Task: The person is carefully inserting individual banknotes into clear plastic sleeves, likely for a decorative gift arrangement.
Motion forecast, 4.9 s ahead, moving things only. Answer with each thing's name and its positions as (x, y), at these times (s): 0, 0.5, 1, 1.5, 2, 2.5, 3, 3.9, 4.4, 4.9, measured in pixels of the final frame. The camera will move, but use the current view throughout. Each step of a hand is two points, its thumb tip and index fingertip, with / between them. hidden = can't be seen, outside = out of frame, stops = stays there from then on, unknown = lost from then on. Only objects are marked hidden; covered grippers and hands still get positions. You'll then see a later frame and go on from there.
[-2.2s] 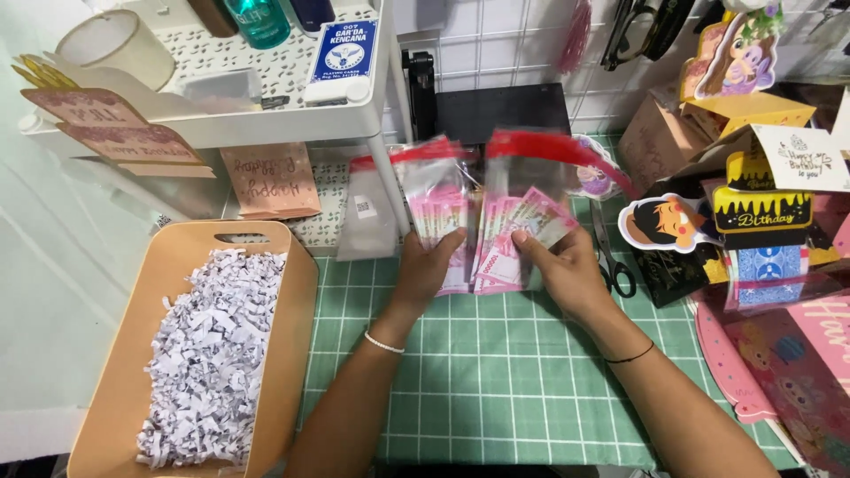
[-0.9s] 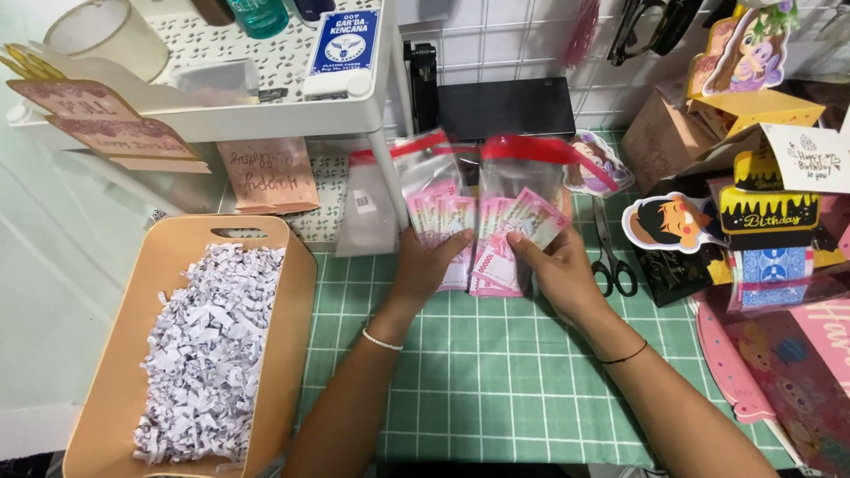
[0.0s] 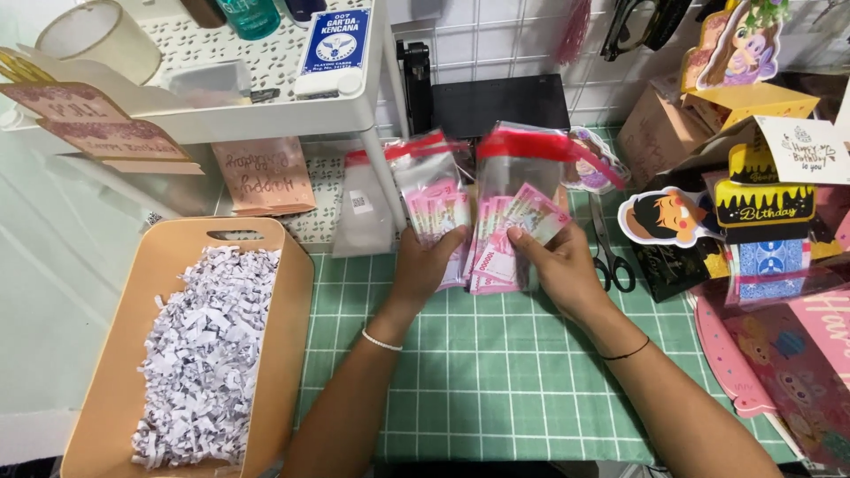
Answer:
left hand: (474, 224)/(454, 218) (481, 227)/(457, 210) (465, 224)/(454, 220) (478, 230)/(453, 213) (454, 222)/(451, 224) (474, 224)/(457, 211) (462, 209)/(446, 216) (477, 231)/(461, 211) (455, 207)/(450, 219) (477, 220)/(456, 217)
right hand: (503, 234)/(508, 218) (492, 235)/(498, 220) (517, 221)/(521, 208) (487, 234)/(490, 223) (521, 223)/(525, 214) (499, 232)/(502, 233) (513, 224)/(517, 219) (498, 227)/(498, 225) (518, 216)/(519, 207) (507, 224)/(508, 209)

